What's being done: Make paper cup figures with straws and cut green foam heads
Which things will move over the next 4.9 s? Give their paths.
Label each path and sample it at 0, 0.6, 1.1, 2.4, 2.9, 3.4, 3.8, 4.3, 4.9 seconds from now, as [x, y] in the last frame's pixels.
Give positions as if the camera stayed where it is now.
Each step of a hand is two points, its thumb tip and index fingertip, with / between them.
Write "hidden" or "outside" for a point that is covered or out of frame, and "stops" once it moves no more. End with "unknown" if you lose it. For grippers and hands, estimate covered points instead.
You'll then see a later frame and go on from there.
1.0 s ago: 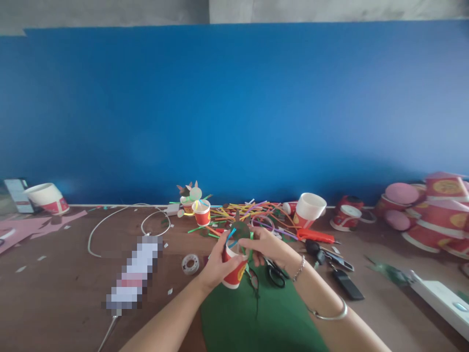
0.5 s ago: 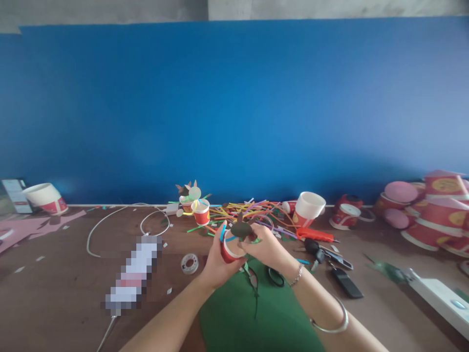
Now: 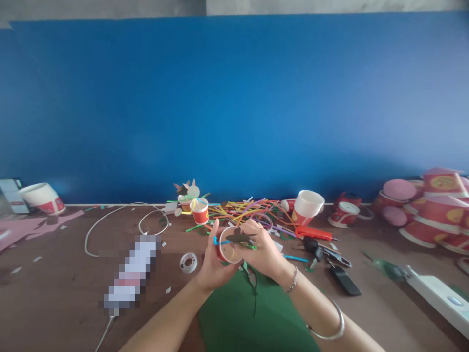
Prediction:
red paper cup figure with straw arms and green head: [230, 247] [229, 247] [230, 247] [229, 245] [225, 243] [229, 246] [231, 247] [236, 253] [236, 257]
left hand: [241, 258]/[217, 220] [242, 257]/[217, 220] [242, 257]/[216, 220] [242, 252]/[218, 219] [236, 244]/[215, 219] [239, 247]/[226, 227] [241, 251]/[225, 224] [244, 263]/[231, 228] [245, 265]/[233, 229]
right hand: [237, 243]/[234, 242] [237, 242]/[236, 243] [237, 244]/[238, 244] [236, 234]/[234, 231] [235, 236]/[237, 222] [239, 227]/[242, 237] [238, 226]/[236, 238] [247, 243]/[246, 251] [248, 249]/[248, 253]

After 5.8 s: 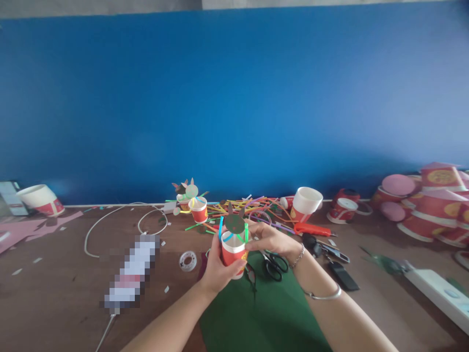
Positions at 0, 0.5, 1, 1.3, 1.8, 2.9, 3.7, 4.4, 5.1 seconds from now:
red paper cup figure with straw arms and green head: [234, 253] [227, 244] [230, 248] [220, 241] [219, 236] stops
small white piece of tape: hidden hidden hidden hidden hidden [262, 233] [236, 229] [232, 232] [232, 236]
small green foam cutout: hidden hidden hidden hidden [241, 262] [239, 249] [232, 236] [223, 243] [223, 245]
left hand: [244, 259]/[227, 227] [234, 242]/[217, 223] [229, 238]/[218, 223] [218, 228]/[207, 221] [218, 232]/[202, 218] [237, 253]/[242, 256] [234, 244]/[234, 227] [232, 241]/[232, 243] [229, 242]/[229, 249]
right hand: [246, 249]/[240, 248] [241, 242]/[232, 223] [238, 237]/[233, 225] [254, 273]/[251, 270] [250, 264]/[245, 268] [265, 228]/[260, 227] [244, 238]/[235, 230] [242, 246]/[232, 245] [241, 235]/[235, 242]

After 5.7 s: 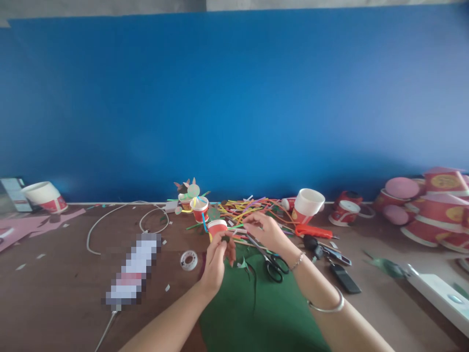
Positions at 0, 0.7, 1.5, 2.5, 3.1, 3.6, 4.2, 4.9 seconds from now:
small white glue tube: [276, 242] [276, 242] [276, 242] [276, 242] [276, 242] [276, 242] [276, 242] [266, 236]
small white piece of tape: [243, 228] [238, 234] [233, 242] [237, 237] [232, 236] hidden hidden [255, 308]
left hand: [226, 240]/[232, 237] [231, 238]/[231, 225] [239, 244]/[230, 224] [237, 238]/[236, 245] [231, 238]/[232, 246] [231, 243]/[235, 248] stops
right hand: [248, 227]/[244, 226] [242, 231]/[240, 235] [238, 239]/[236, 244] [240, 236]/[240, 243] [239, 233]/[237, 237] [239, 239]/[233, 246] [240, 240]/[236, 247] [271, 237]/[269, 236]

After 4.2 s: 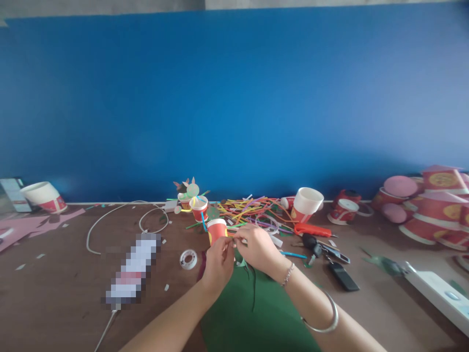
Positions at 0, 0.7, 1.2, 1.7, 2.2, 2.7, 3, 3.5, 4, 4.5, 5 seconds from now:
red paper cup figure with straw arms and green head: [217, 232] [217, 232] [217, 232] [217, 232] [217, 232] [217, 232] [217, 232] [222, 235] [226, 238] [232, 241] [236, 244]
small white glue tube: [276, 241] [265, 234] [254, 238] [251, 240] [262, 237] [274, 240] [274, 240] hidden hidden hidden hidden
small green foam cutout: [232, 242] [233, 240] [232, 240] [234, 239] [232, 239] [231, 242] [231, 234] [235, 227] [238, 221] [244, 219] [245, 217]
left hand: [231, 244]/[235, 247] [232, 244]/[233, 248] [232, 243]/[233, 248] [233, 243]/[234, 246] [232, 244]/[232, 250] [228, 241]/[228, 249] [220, 238]/[222, 240] unknown
right hand: [240, 239]/[235, 246] [270, 236]/[269, 235] [262, 242]/[259, 237] [257, 243]/[255, 240] [269, 238]/[268, 235] [235, 246]/[229, 241] [233, 236]/[231, 237] [235, 228]/[235, 230] [237, 226]/[237, 218] [244, 219]/[248, 220] [247, 214]/[249, 217]

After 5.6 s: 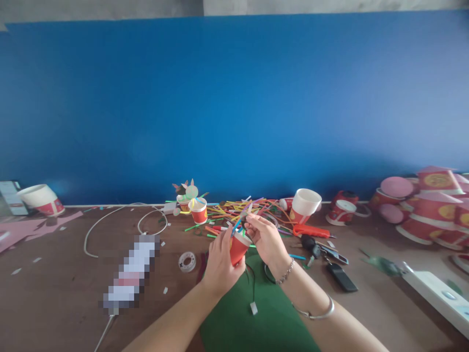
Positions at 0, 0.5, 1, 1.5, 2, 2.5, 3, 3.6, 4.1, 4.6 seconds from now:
red paper cup figure with straw arms and green head: [238, 248] [239, 249] [240, 249] [239, 251] [240, 251] [241, 252] [241, 253] [233, 244] [217, 234] [228, 238]
left hand: [237, 254]/[231, 227] [237, 255]/[231, 227] [238, 256]/[232, 228] [239, 258]/[232, 229] [240, 259]/[233, 230] [242, 261]/[233, 229] [243, 262]/[234, 230] [236, 250]/[217, 222] [227, 235]/[202, 219] [235, 243]/[212, 220]
right hand: [246, 216]/[250, 219] [244, 218]/[249, 220] [244, 220]/[248, 221] [244, 220]/[247, 217] [242, 221]/[243, 226] [244, 223]/[247, 227] [244, 223]/[247, 226] [247, 220]/[248, 200] [237, 223]/[238, 238] [241, 217]/[239, 222]

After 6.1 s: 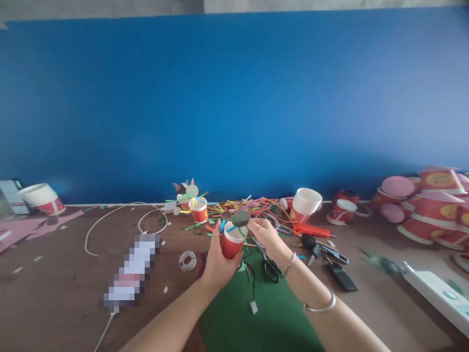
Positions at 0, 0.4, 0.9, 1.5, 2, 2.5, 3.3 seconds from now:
red paper cup figure with straw arms and green head: [233, 242] [230, 239] [225, 236] [221, 233] [226, 236] [237, 245] [234, 245]
left hand: [239, 250]/[219, 221] [236, 246]/[215, 220] [232, 240]/[210, 220] [227, 236]/[209, 220] [232, 242]/[214, 220] [240, 256]/[224, 222] [239, 252]/[221, 221]
right hand: [243, 222]/[248, 232] [245, 215]/[247, 227] [247, 213]/[246, 217] [240, 224]/[242, 226] [235, 232]/[236, 224] [248, 247]/[247, 251] [242, 238]/[248, 242]

